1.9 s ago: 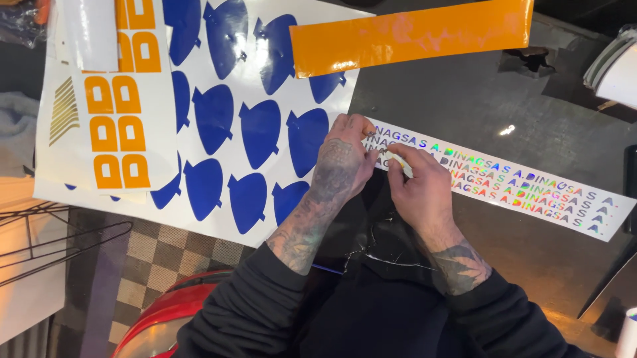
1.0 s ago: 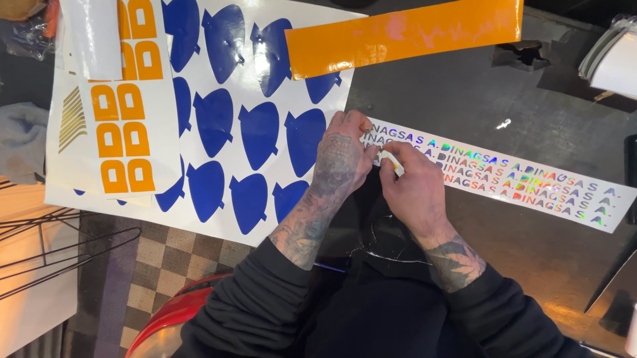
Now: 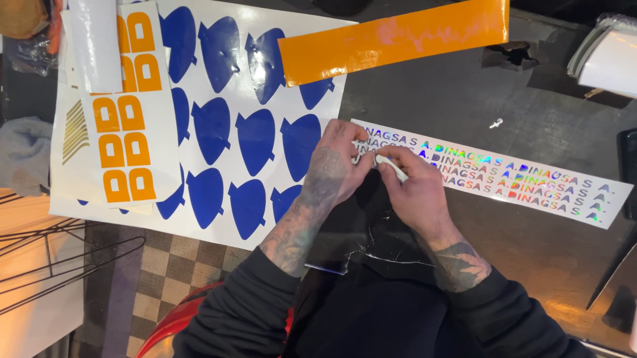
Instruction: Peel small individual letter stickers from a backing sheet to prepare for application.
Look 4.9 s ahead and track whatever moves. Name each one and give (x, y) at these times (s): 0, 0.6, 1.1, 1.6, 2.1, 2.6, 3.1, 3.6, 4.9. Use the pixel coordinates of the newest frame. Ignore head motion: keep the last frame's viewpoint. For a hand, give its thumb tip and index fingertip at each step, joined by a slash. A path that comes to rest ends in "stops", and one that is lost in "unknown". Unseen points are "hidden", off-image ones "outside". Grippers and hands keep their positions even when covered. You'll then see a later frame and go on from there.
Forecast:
white backing strip with holographic letters: (486, 173) (489, 166) (482, 163) (486, 166) (494, 161) (483, 169) (476, 168) (480, 170) (475, 164)
white pen-shaped weeding tool: (393, 168) (388, 165) (383, 161) (386, 166) (442, 159) (415, 149) (414, 148) (416, 155) (408, 162)
left hand: (373, 156)/(364, 138) (366, 154)/(360, 141) (363, 154)/(359, 140) (367, 155)/(360, 141) (359, 134)/(364, 129) (394, 135)/(381, 132) (395, 137)/(380, 131) (396, 144)/(383, 132) (384, 152)/(385, 146)
right hand: (382, 165)/(383, 151) (381, 166)/(383, 152) (378, 164)/(380, 150) (378, 165)/(379, 153) (431, 154)/(437, 140) (408, 146)/(412, 134) (407, 146)/(410, 133) (407, 154)/(409, 140) (398, 162)/(398, 147)

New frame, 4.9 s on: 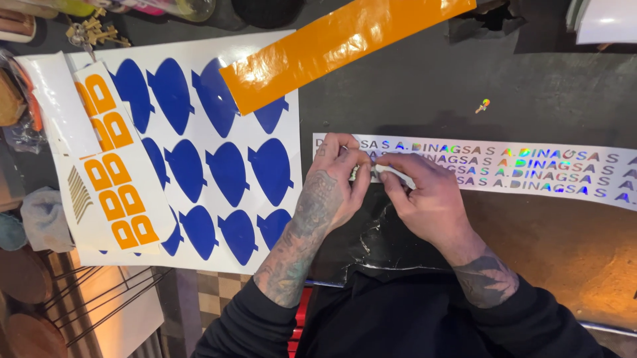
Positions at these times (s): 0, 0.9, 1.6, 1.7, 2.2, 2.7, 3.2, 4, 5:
white backing strip with holographic letters: (474, 165) (471, 166) (476, 153) (472, 151) (470, 149) (475, 151) (483, 149) (485, 153) (490, 152)
white pen-shaped weeding tool: (395, 175) (391, 175) (404, 160) (392, 163) (386, 166) (392, 172) (433, 153) (416, 145) (420, 154)
left hand: (366, 168)/(365, 162) (369, 165)/(357, 146) (357, 153)/(351, 143) (356, 158)/(350, 147) (364, 158)/(352, 145) (364, 165)/(356, 152) (387, 138)/(374, 133) (397, 134)/(382, 136) (394, 142)/(384, 132)
right hand: (383, 177)/(380, 160) (384, 175)/(381, 160) (391, 161)/(391, 144) (383, 164)/(381, 148) (380, 167)/(378, 153) (379, 175)/(377, 157) (421, 151)/(426, 131) (410, 144)/(411, 130) (411, 153)/(411, 139)

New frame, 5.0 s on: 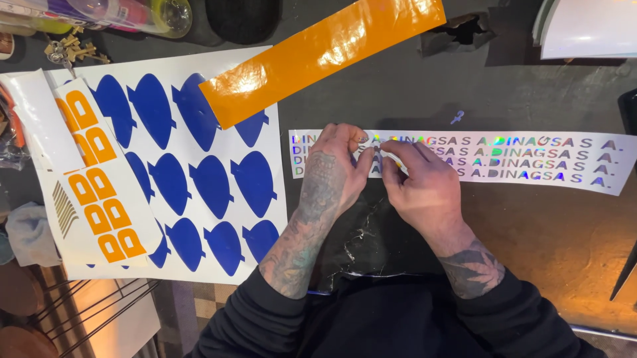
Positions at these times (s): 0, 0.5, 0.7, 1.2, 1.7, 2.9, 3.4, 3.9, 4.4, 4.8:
white backing strip with holographic letters: (460, 156) (459, 158) (457, 159) (454, 155) (454, 157) (454, 141) (457, 141) (456, 144) (459, 163) (460, 161)
white pen-shaped weeding tool: (394, 160) (394, 159) (399, 164) (389, 167) (390, 168) (388, 171) (389, 171) (427, 163) (417, 158) (414, 157)
left hand: (369, 150)/(359, 141) (375, 149)/(362, 142) (372, 155)/(362, 142) (365, 159)/(355, 150) (369, 160)/(355, 151) (367, 165)/(355, 153) (370, 163)/(357, 152) (360, 175)/(362, 172) (391, 149)/(372, 146) (393, 146)/(372, 143)
right hand: (386, 159)/(385, 146) (385, 159)/(386, 147) (387, 165)/(385, 148) (384, 167)/(382, 153) (383, 167)/(381, 156) (383, 172)/(381, 158) (384, 172)/(381, 160) (414, 159)/(414, 146) (407, 155)/(408, 140) (406, 156)/(406, 140)

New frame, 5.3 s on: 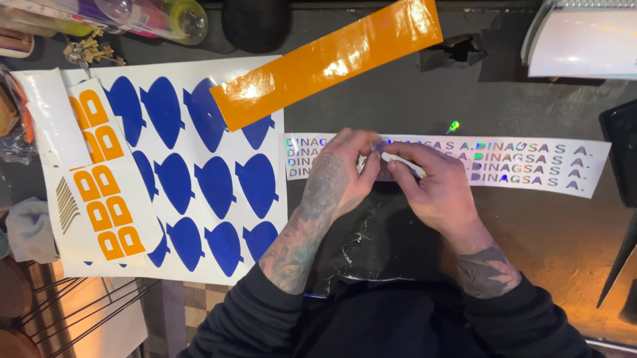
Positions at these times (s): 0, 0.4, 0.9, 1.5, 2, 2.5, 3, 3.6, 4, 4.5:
white backing strip with holographic letters: (444, 160) (442, 157) (443, 157) (440, 155) (439, 155) (437, 157) (433, 151) (434, 152) (434, 156) (425, 150)
white pen-shaped weeding tool: (402, 164) (401, 162) (396, 161) (398, 167) (397, 168) (399, 173) (393, 172) (390, 174) (398, 182) (445, 167)
left hand: (377, 156)/(376, 144) (372, 155)/(360, 148) (377, 153)/(363, 149) (373, 161)/(365, 146) (374, 161)/(365, 148) (375, 167)/(370, 148) (368, 168)/(357, 158) (370, 169)/(358, 156) (370, 182)/(369, 174) (337, 153)/(339, 150)
right hand: (392, 165)/(388, 147) (393, 160)/(393, 147) (391, 163)/(390, 148) (393, 167)/(389, 155) (391, 168)/(387, 156) (388, 174)/(386, 159) (386, 174)/(382, 161) (385, 176)/(380, 164) (387, 186)/(383, 169) (434, 164)/(438, 151)

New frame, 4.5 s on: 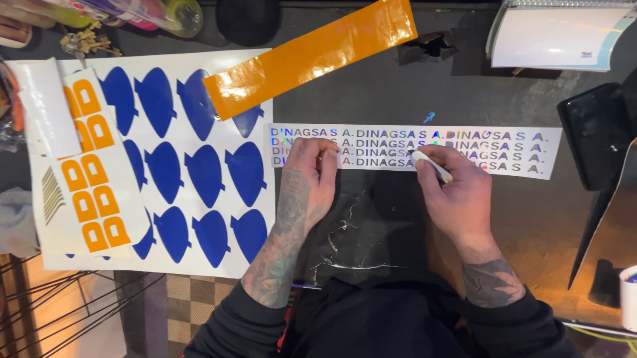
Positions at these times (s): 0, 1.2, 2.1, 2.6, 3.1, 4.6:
white pen-shaped weeding tool: (431, 164) (405, 154) (400, 162) (406, 166) (402, 169) (398, 175)
left hand: (332, 152)/(334, 149) (387, 146)/(366, 145) (379, 155)/(368, 152) (381, 158)/(375, 149) (380, 163)/(373, 152) (380, 168)/(370, 152)
right hand: (420, 162)/(424, 149) (397, 152)/(398, 141) (392, 161)/(393, 150) (396, 165)/(393, 152) (394, 167)/(395, 157) (392, 175)/(391, 164)

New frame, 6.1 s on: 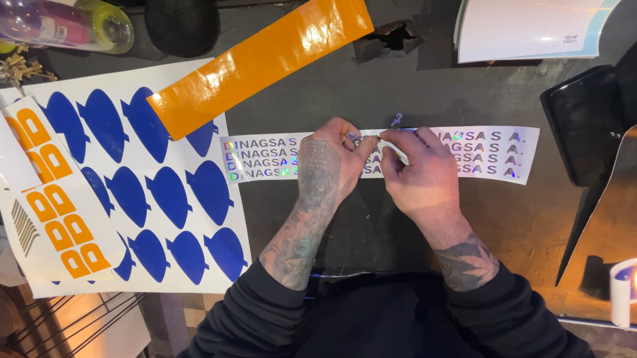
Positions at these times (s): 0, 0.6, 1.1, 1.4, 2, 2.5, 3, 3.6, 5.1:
white pen-shaped weeding tool: (395, 151) (403, 161) (394, 159) (395, 159) (394, 167) (392, 167) (409, 174) (392, 175) (438, 165)
left hand: (377, 141)/(355, 140) (367, 152)/(363, 151) (374, 151)/(358, 144) (375, 151)/(360, 143) (368, 156)/(358, 151) (373, 155)/(358, 150) (361, 160)/(360, 157) (366, 166)/(356, 153) (333, 153)/(332, 142)
right hand: (387, 149)/(386, 135) (393, 160)/(393, 147) (387, 158)/(388, 145) (387, 159)/(386, 147) (387, 166)/(386, 153) (385, 166)/(384, 153) (397, 170)/(398, 157) (384, 175)/(384, 162) (426, 160)/(431, 144)

